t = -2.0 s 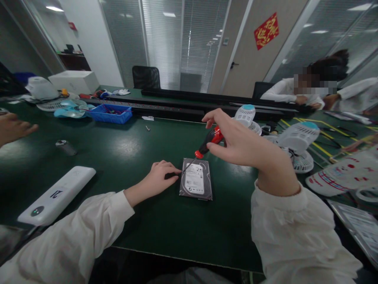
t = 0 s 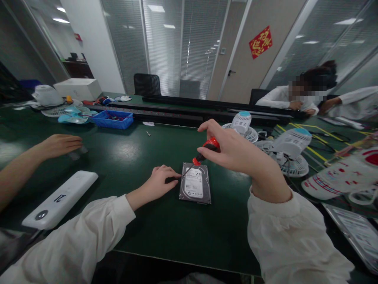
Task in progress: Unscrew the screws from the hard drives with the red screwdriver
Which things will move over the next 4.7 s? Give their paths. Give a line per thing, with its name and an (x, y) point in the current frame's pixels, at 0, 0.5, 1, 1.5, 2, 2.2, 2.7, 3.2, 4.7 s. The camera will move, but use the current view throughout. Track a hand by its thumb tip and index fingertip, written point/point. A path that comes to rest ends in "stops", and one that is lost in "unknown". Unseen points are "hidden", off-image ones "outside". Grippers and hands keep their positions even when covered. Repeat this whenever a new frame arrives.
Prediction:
right hand: (199, 150)/(198, 134) (202, 152)/(196, 132) (198, 150)/(197, 135) (199, 147)/(200, 127) (196, 152)/(196, 141) (195, 155)/(196, 140) (192, 152)/(196, 138) (202, 153)/(195, 133) (204, 154)/(195, 140)

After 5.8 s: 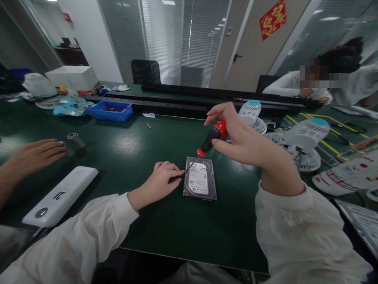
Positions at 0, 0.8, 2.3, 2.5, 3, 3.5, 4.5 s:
right hand: (213, 140)/(206, 118) (212, 136)/(209, 117) (209, 141)/(203, 121) (203, 132)/(211, 133) (204, 135)/(208, 123) (206, 142)/(209, 118) (200, 133)/(208, 118)

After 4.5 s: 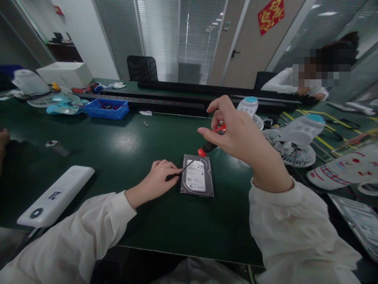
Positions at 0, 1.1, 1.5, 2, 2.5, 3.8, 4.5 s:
red and black screwdriver: (210, 144) (227, 129) (257, 141) (243, 181) (232, 192) (235, 198) (235, 198)
right hand: (196, 131)/(204, 115) (253, 74)/(244, 115) (258, 126)/(271, 138) (240, 183)/(239, 180) (229, 192)/(230, 186) (245, 153)/(242, 155) (244, 157)/(245, 159)

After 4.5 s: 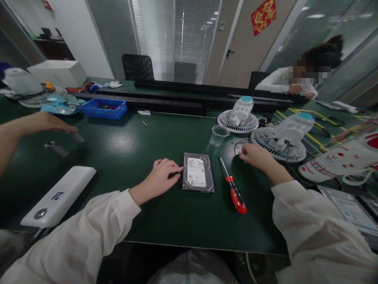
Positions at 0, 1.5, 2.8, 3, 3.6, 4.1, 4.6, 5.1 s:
left hand: (179, 174)/(185, 170) (177, 172)/(184, 168) (184, 154)/(187, 155) stops
right hand: (241, 154)/(242, 156) (190, 154)/(189, 153) (186, 152)/(186, 152) (186, 153)/(185, 153) stops

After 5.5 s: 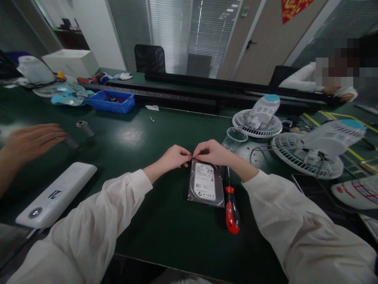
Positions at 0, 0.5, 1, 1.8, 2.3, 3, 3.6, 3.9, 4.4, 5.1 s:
red and black screwdriver: (231, 205) (231, 205) (231, 205) (231, 200) (277, 152) (224, 132) (226, 133) (225, 132) (225, 132) (216, 130)
right hand: (195, 157)/(193, 160) (196, 157)/(192, 159) (212, 148)/(209, 151) (245, 224)/(225, 219) (294, 155)/(306, 133) (231, 130)/(232, 115) (230, 130)/(232, 116) (231, 130)/(233, 115) (228, 130)/(231, 115) (220, 127)/(219, 111)

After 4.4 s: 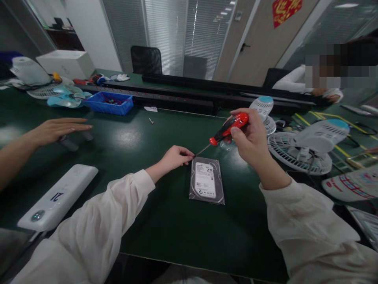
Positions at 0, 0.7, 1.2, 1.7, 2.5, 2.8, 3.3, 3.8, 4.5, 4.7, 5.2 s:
red and black screwdriver: (223, 133) (216, 130) (214, 130) (213, 130) (209, 126) (208, 128) (211, 128) (209, 129) (205, 132) (216, 123) (217, 127)
right hand: (227, 130)/(229, 116) (219, 128)/(219, 112) (216, 128)/(215, 113) (217, 126)/(215, 113) (211, 118)/(203, 109) (208, 115)/(203, 106) (215, 118)/(209, 107) (204, 120)/(206, 116) (210, 121)/(205, 120) (221, 108)/(221, 109) (220, 113)/(222, 115)

